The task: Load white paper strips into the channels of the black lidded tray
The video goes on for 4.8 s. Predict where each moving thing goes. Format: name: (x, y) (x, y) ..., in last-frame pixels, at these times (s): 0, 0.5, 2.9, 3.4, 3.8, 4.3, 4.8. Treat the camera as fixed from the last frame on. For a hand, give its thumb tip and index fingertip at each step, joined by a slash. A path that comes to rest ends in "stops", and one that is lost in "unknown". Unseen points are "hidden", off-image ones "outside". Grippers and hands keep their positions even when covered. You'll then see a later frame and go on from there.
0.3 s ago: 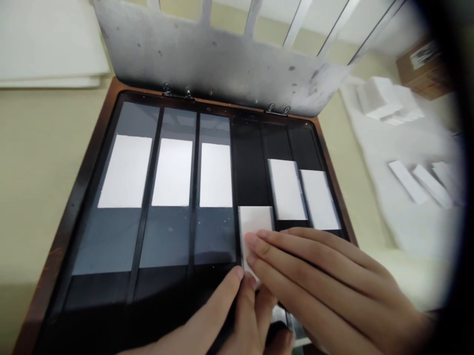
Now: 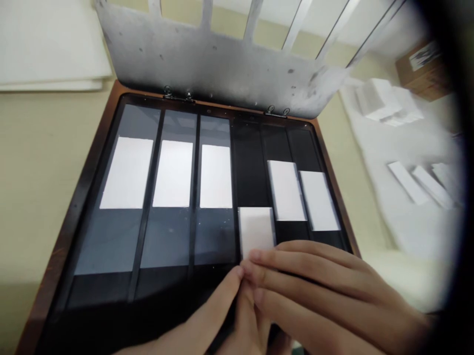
left hand: (214, 283)/(226, 262) (249, 324)/(278, 314) unknown
right hand: (284, 322)/(252, 294) (296, 262)/(258, 224) unknown

